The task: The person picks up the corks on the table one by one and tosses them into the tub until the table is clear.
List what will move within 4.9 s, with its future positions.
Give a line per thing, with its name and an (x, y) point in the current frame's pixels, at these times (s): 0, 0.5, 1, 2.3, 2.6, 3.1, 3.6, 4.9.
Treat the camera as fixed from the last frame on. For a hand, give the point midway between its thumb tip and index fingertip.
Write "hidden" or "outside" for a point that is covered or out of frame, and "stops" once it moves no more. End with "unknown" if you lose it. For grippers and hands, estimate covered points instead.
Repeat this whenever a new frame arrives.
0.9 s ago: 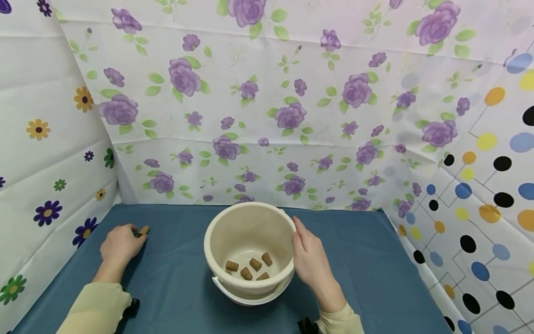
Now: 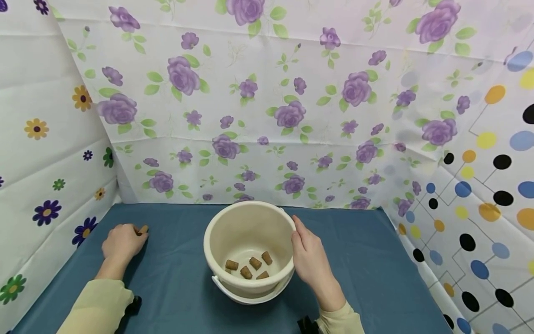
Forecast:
brown cork: (143, 229) (144, 228) (148, 222) (171, 216) (180, 213) (196, 212) (212, 216) (233, 227)
left hand: (142, 234) (143, 232) (149, 224) (171, 218) (179, 215) (195, 212) (211, 217) (231, 229)

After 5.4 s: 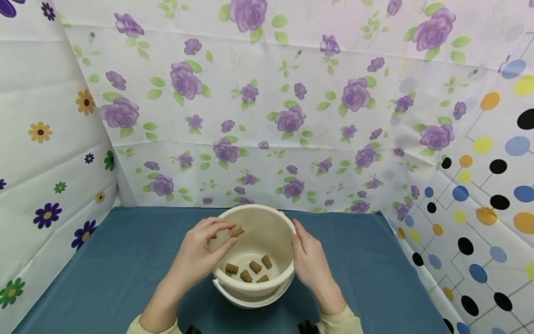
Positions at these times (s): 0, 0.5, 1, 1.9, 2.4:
brown cork: (236, 230) (238, 232) (239, 256) stops

